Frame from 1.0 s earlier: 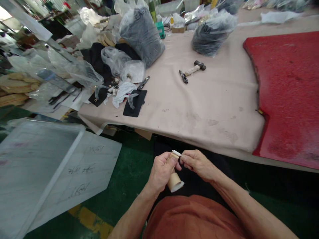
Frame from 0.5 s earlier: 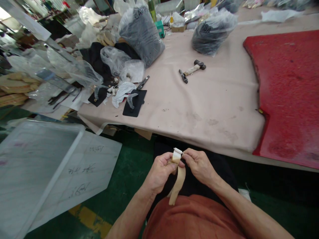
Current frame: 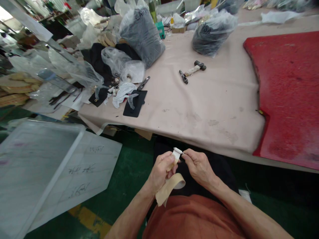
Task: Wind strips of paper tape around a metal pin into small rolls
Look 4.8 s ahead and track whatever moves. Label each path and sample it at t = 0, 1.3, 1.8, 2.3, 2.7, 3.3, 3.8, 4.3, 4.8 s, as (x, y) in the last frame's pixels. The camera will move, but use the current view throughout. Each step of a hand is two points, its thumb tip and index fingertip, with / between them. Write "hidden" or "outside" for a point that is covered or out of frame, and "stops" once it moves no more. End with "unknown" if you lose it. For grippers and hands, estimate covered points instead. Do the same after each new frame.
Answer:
white paper tape strip with tan backing: (175, 163) (174, 177) (174, 179) (174, 163) (174, 161) (173, 181) (175, 163) (174, 161) (173, 161)
left hand: (175, 158)/(180, 162) (178, 154)/(177, 167) (178, 156)/(178, 169) (176, 160)/(178, 170) (177, 161)/(178, 173) (175, 155)/(176, 170) stops
right hand: (183, 154)/(183, 161) (184, 159)/(183, 165) (180, 161)/(182, 169) (180, 158)/(182, 165) (180, 158)/(179, 163) (182, 162)/(177, 157) (180, 160)/(182, 169) (181, 157)/(182, 166) (182, 160)/(180, 161)

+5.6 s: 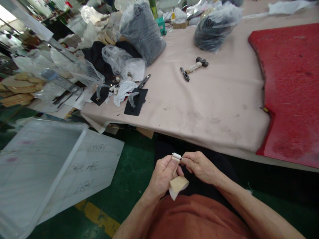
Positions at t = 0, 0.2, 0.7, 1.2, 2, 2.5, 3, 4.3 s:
white paper tape strip with tan backing: (176, 163) (176, 164) (177, 161) (178, 161) (178, 163) (180, 172) (178, 164) (175, 163)
left hand: (177, 158)/(181, 170) (178, 162)/(182, 170) (178, 168)/(181, 165) (181, 158)/(181, 166) (181, 158)/(181, 167) (180, 154)/(179, 168) (180, 159)/(181, 165) (178, 166)/(179, 170)
right hand: (181, 159)/(185, 169) (182, 159)/(183, 168) (185, 156)/(184, 162) (185, 156)/(183, 164) (185, 158)/(184, 161) (184, 161)/(184, 164) (183, 160)/(187, 169) (185, 160)/(184, 160)

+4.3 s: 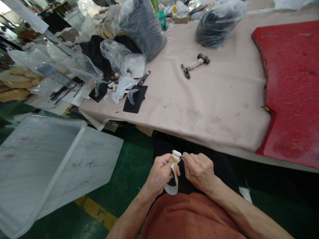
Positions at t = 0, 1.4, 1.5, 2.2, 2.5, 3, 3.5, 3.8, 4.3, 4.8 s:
white paper tape strip with tan backing: (174, 161) (175, 160) (175, 158) (176, 151) (176, 154) stops
left hand: (177, 164)/(178, 169) (183, 185)/(176, 148) (180, 174)/(177, 150) (179, 150)/(177, 158) (179, 155)/(178, 161) (178, 162)/(179, 166) (178, 159)/(179, 165) (178, 158)/(178, 169) (176, 157)/(178, 169) (176, 151)/(178, 162)
right hand: (184, 158)/(183, 159) (183, 154)/(185, 164) (182, 155)/(185, 164) (180, 154)/(183, 164) (182, 154)/(184, 164) (183, 152)/(185, 163) (182, 154)/(181, 160) (182, 153)/(180, 160) (181, 153)/(180, 157) (181, 156)/(179, 154)

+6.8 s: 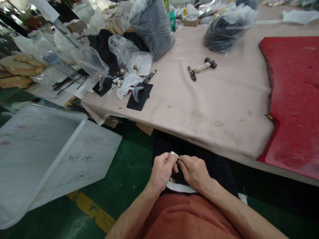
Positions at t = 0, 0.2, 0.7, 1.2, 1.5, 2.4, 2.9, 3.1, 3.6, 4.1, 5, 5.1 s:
white paper tape strip with tan backing: (174, 156) (176, 157) (178, 157) (178, 158) (177, 159) (177, 163) (175, 167) (175, 165) (178, 161) stops
thin metal pin: (179, 159) (180, 159) (184, 156) (184, 156) (183, 158) (184, 160) (182, 161) (182, 159) (186, 156) (187, 154) (186, 158) (186, 158)
left hand: (176, 154)/(176, 168) (177, 156)/(177, 169) (179, 160)/(178, 171) (179, 160)/(178, 171) (179, 162)/(178, 173) (180, 166)/(181, 168) (178, 156)/(178, 162) (179, 159)/(179, 166) (180, 165)/(181, 167) (182, 167)/(185, 166) (182, 163)/(182, 176) (183, 160)/(182, 173)
right hand: (180, 161)/(180, 165) (178, 160)/(180, 170) (183, 156)/(183, 163) (185, 157)/(183, 161) (184, 159)/(185, 165) (185, 159)/(185, 166) (181, 162)/(181, 167) (181, 160)/(182, 168) (184, 158)/(184, 165) (188, 155)/(185, 159) (187, 160)/(185, 157) (187, 160)/(185, 157)

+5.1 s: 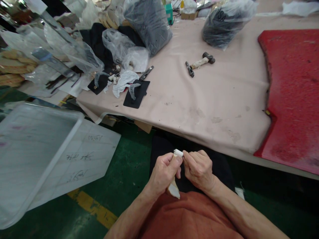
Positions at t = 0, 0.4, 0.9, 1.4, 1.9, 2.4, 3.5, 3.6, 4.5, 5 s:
white paper tape strip with tan backing: (177, 158) (173, 160) (172, 160) (173, 158) (172, 159) (171, 161) (174, 152) (175, 152) (171, 157) (177, 156)
thin metal pin: (183, 155) (179, 159) (180, 156) (180, 154) (179, 156) (178, 158) (181, 149) (181, 149) (181, 155) (188, 157)
left hand: (180, 157)/(179, 170) (176, 155)/(174, 168) (175, 158)/(175, 167) (176, 159)/(178, 166) (175, 161)/(178, 166) (174, 153)/(174, 167) (178, 155)/(179, 162) (178, 154)/(179, 161) (175, 150)/(175, 160) (181, 151)/(181, 157)
right hand: (184, 157)/(182, 154) (180, 161)/(178, 164) (179, 157)/(182, 166) (181, 155)/(179, 163) (182, 158)/(181, 160) (178, 160)/(177, 163) (183, 149)/(182, 155) (183, 150)/(183, 156) (194, 141)/(188, 136) unknown

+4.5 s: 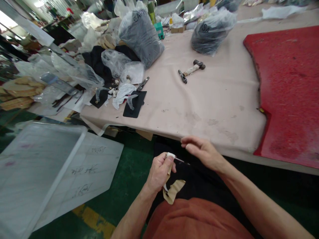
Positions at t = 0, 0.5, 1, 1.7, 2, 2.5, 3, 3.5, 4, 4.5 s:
white paper tape strip with tan backing: (170, 163) (175, 161) (180, 160) (194, 150) (193, 147) (191, 140) (193, 138) (196, 136) (196, 139) (193, 140)
thin metal pin: (179, 160) (186, 161) (192, 162) (201, 149) (203, 146) (205, 135) (205, 135) (204, 136) (204, 137) (199, 140)
left hand: (172, 156)/(174, 166) (178, 156)/(180, 162) (184, 155)/(185, 159) (199, 150)/(198, 145) (199, 152)/(200, 147) (188, 152)/(190, 140) (188, 137)/(194, 135) (199, 138)/(198, 145) (196, 143)/(199, 147) (195, 142)/(197, 148)

